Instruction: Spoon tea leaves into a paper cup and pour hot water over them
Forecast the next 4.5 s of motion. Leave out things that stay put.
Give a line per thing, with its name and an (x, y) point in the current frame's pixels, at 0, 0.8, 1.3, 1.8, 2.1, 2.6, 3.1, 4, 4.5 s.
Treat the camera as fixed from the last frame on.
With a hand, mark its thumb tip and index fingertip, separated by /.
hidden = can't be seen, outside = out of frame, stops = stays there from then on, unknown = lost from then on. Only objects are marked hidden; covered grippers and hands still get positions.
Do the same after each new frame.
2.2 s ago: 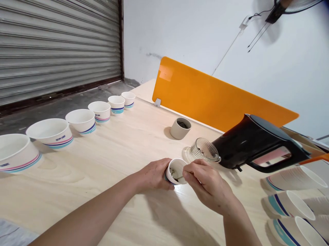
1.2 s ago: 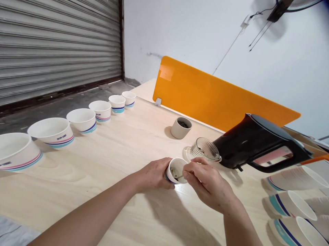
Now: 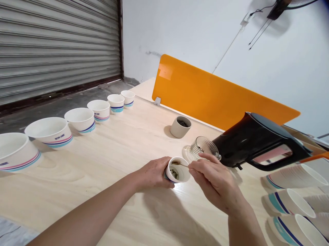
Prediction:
gold spoon: (182, 165) (176, 171) (177, 172) (178, 173) (179, 174) stops
right hand: (192, 171)/(189, 173) (183, 172)/(183, 178) (183, 171)/(182, 177) (183, 170)/(183, 177) (183, 174)/(185, 182) (183, 173)/(185, 181) (184, 172)/(184, 179) stops

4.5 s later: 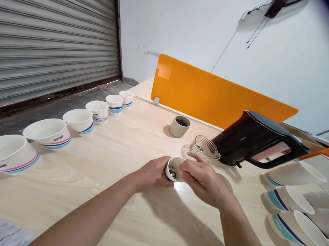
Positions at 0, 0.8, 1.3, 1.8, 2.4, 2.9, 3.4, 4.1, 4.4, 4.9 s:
striped paper cup: (174, 169) (175, 169) (176, 165) (175, 167) (175, 164) stops
gold spoon: (178, 175) (178, 175) (181, 160) (177, 166) (181, 165) (187, 163) (198, 156) (208, 149) (206, 150) (209, 154)
left hand: (171, 185)/(175, 165) (172, 185)/(176, 165) (174, 182)/(177, 160) (172, 183)/(176, 162) (171, 179)/(175, 159) (171, 177)/(175, 159) (170, 177)/(175, 158) (172, 174)/(174, 153) stops
right hand: (182, 172)/(183, 178) (186, 174)/(184, 179) (192, 171)/(189, 171) (186, 170)/(184, 175) (193, 165)/(191, 169) (200, 158)/(198, 162) (224, 145)/(216, 150) (217, 139)/(216, 145) (215, 145)/(214, 150) (219, 159)/(219, 155)

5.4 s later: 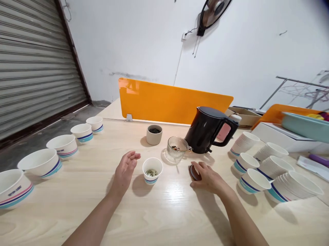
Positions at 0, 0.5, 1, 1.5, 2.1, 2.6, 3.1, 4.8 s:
round wooden lid: (195, 173) (188, 177) (175, 185) (168, 168) (172, 126) (151, 127) (151, 128) (156, 129)
left hand: (135, 157)/(135, 152) (175, 207)/(161, 159) (178, 205)/(169, 164) (167, 180)/(167, 147) (141, 124)/(131, 121) (156, 141)/(146, 129) (156, 141)/(150, 130) (156, 142)/(150, 131)

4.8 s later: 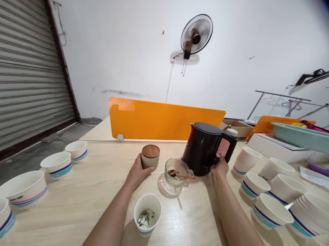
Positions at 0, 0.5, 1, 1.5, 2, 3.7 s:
round wooden lid: (151, 150) (151, 150) (154, 148) (158, 147) stops
beige ceramic tea canister: (150, 159) (151, 159) (154, 156) (157, 155) stops
black electric kettle: (203, 148) (187, 142) (184, 142) (184, 142) (185, 141) (188, 144)
left hand: (152, 167)/(145, 153) (152, 166)/(145, 152) (151, 164)/(144, 153) (154, 167)/(149, 154) (153, 166)/(146, 153) (155, 239)/(137, 201)
right hand: (220, 152)/(220, 152) (204, 146)/(201, 147) (200, 146)/(197, 148) (201, 146)/(198, 148) (202, 148)/(202, 150) (203, 169)/(204, 164)

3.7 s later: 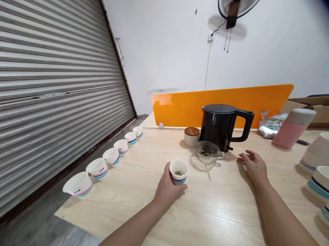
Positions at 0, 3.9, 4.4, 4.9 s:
striped paper cup: (179, 172) (146, 132) stops
striped paper cup: hidden outside (294, 188) (181, 173)
left hand: (185, 187)/(172, 164) (154, 160)/(153, 154) stops
right hand: (241, 154)/(243, 150) outside (272, 190)/(328, 181) (176, 183)/(191, 160)

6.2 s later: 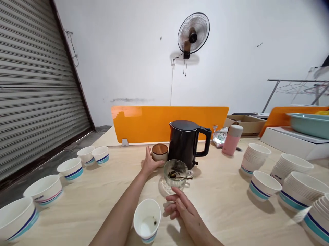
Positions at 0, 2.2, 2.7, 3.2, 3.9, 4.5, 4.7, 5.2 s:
gold spoon: (180, 177) (180, 177) (180, 177) (180, 177) (180, 177) (174, 166) (164, 167) (158, 173)
round wooden lid: (160, 149) (147, 156) (167, 185) (194, 225) outside stops
beige ceramic tea canister: (159, 156) (145, 177) (146, 177) (145, 176) (147, 174) (149, 174) (151, 176) (153, 177)
left hand: (164, 161)/(148, 145) (150, 186)/(142, 167) (151, 185)/(144, 167) (151, 184)/(144, 166) (151, 183)/(144, 166) (153, 185)/(144, 164) (154, 186)/(147, 166) (154, 187)/(149, 167)
right hand: (179, 196)/(172, 188) (148, 146)/(149, 143) unknown

